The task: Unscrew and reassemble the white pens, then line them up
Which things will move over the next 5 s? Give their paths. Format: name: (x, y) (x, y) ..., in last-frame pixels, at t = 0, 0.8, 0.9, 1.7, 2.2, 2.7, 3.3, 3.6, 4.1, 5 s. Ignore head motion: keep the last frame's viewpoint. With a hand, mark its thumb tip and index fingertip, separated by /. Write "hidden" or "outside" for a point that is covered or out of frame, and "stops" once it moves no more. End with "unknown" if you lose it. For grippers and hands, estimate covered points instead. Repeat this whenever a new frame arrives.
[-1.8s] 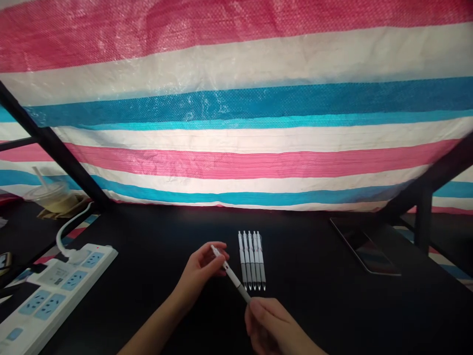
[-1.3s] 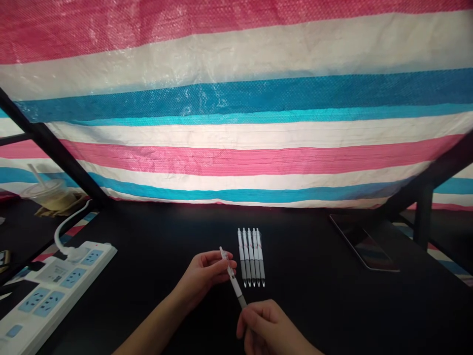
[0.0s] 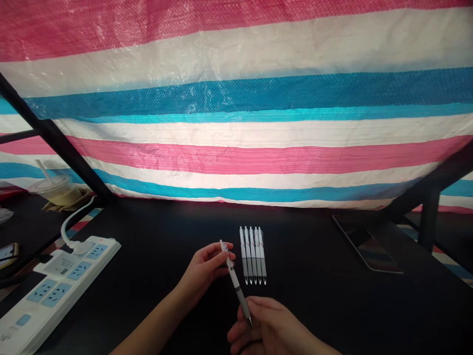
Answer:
white pen with grey grip: (235, 281) (228, 274) (225, 271) (237, 284) (236, 282) (238, 281) (236, 279) (234, 281) stops
left hand: (229, 251)/(233, 246) (217, 239)/(220, 235) (212, 234)/(214, 231) (235, 259)/(237, 259) (231, 254)/(235, 252) (231, 254)/(235, 251) (231, 253)/(235, 248) (232, 252)/(232, 235) (233, 255)/(231, 245) (231, 252)/(227, 243)
right hand: (245, 297)/(241, 315) (241, 337)/(250, 326) (241, 340)/(250, 329) (241, 317)/(250, 318) (244, 300)/(239, 318) (239, 320)/(244, 317) (244, 297)/(239, 320) (247, 296)/(232, 306) (250, 295)/(229, 307) (249, 293)/(228, 307)

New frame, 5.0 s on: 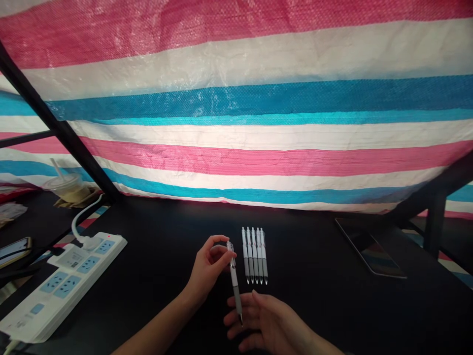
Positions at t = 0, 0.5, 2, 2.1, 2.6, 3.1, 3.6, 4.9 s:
white pen with grey grip: (234, 280) (229, 264) (234, 241) stops
white pen with grey grip: (245, 254) (245, 254) (237, 250) (236, 256) (228, 268) (228, 268) stops
left hand: (234, 251)/(230, 242) (227, 240)/(222, 229) (229, 234)/(231, 239) (228, 235)/(231, 237) (225, 244)/(226, 246) (224, 245)/(226, 246) (224, 243)/(227, 240) (227, 239)/(230, 237)
right hand: (252, 290)/(230, 304) (252, 297)/(241, 297) (249, 270)/(256, 278) (242, 278)/(249, 283) (236, 284)/(228, 309) (236, 282)/(224, 298) (232, 290)/(228, 308) (236, 279)/(231, 291)

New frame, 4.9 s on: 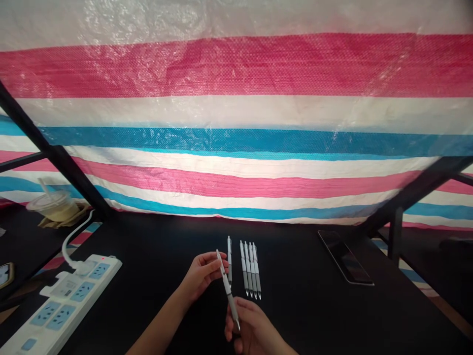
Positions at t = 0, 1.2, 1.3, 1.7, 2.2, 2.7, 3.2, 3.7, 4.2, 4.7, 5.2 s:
white pen with grey grip: (226, 285) (225, 286) (225, 285) (221, 284) (219, 278) (227, 286) stops
left hand: (223, 259)/(225, 256) (222, 259)/(224, 254) (221, 259)/(223, 254) (214, 250)/(217, 247) (205, 242)/(207, 240) (223, 262)/(223, 259) (222, 265)/(224, 262) (221, 262)/(223, 258) (223, 261)/(225, 256) (223, 261)/(220, 250) (225, 261)/(222, 255)
right hand: (231, 298)/(227, 309) (233, 301)/(225, 311) (233, 301)/(223, 314) (228, 319)/(234, 321) (228, 323)/(235, 324) (229, 314)/(236, 317) (233, 299)/(224, 318) (228, 310)/(228, 316) (231, 301)/(225, 316) (231, 305)/(229, 321) (235, 297)/(218, 305)

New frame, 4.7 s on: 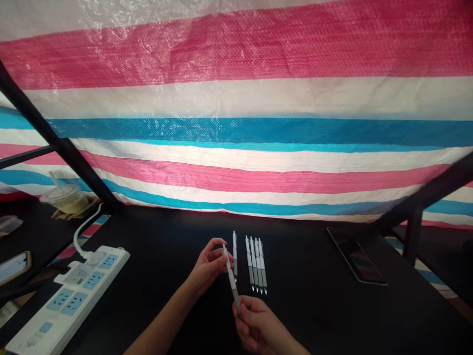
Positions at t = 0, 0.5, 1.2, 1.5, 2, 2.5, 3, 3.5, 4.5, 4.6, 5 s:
white pen with grey grip: (231, 280) (231, 280) (230, 280) (229, 282) (226, 262) (232, 256) stops
white pen with grey grip: (250, 262) (250, 262) (250, 262) (250, 262) (250, 262) (250, 262) (250, 262) (250, 261) (265, 254) (258, 255) (235, 272)
left hand: (229, 255)/(226, 245) (231, 255)/(227, 249) (228, 252)/(224, 248) (228, 252)/(224, 248) (228, 238)/(225, 230) (230, 243)/(229, 236) (225, 248)/(224, 243) (221, 246)/(222, 242) (228, 248)/(227, 243) (231, 250)/(231, 243) (223, 243)/(224, 245)
right hand: (237, 300)/(235, 315) (241, 292)/(224, 299) (241, 291)/(223, 299) (241, 291)/(223, 299) (242, 332)/(224, 319) (245, 311)/(236, 298) (248, 288)/(241, 291) (250, 288)/(241, 293) (291, 262)/(293, 259) (285, 263)/(289, 261) (253, 289)/(245, 279)

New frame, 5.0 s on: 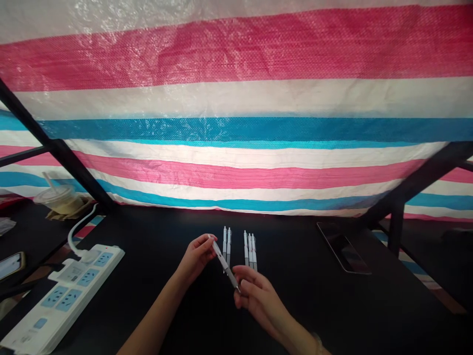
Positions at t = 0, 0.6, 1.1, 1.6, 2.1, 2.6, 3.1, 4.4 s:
white pen with grey grip: (225, 264) (222, 276) (223, 278) (222, 277) (222, 276) (221, 275) (219, 270) (221, 277)
left hand: (214, 238)/(216, 240) (220, 250)/(217, 253) (219, 253)/(218, 253) (217, 250)/(216, 252) (216, 250)/(215, 251) (214, 248)/(213, 249) (203, 236)/(202, 239) (215, 256)/(216, 256)
right hand: (241, 279)/(235, 271) (228, 303)/(225, 313) (231, 296)/(222, 309) (231, 299)/(224, 303) (232, 292)/(226, 304) (231, 308)/(235, 304) (233, 312)/(238, 302) (229, 302)/(234, 307)

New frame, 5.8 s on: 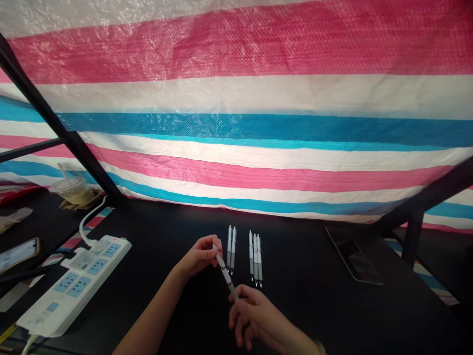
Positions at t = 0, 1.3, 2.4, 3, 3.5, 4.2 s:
white pen with grey grip: (225, 273) (229, 277) (230, 267) (226, 264) (225, 266) (222, 265)
left hand: (218, 252)/(218, 250) (220, 252)/(221, 253) (230, 250)/(230, 229) (229, 246)/(226, 231) (228, 246)/(226, 234) (226, 243)/(226, 232)
right hand: (233, 299)/(232, 302) (238, 289)/(228, 327) (240, 281)/(227, 291) (242, 283)/(224, 290) (243, 281)/(225, 289) (241, 286)/(225, 290)

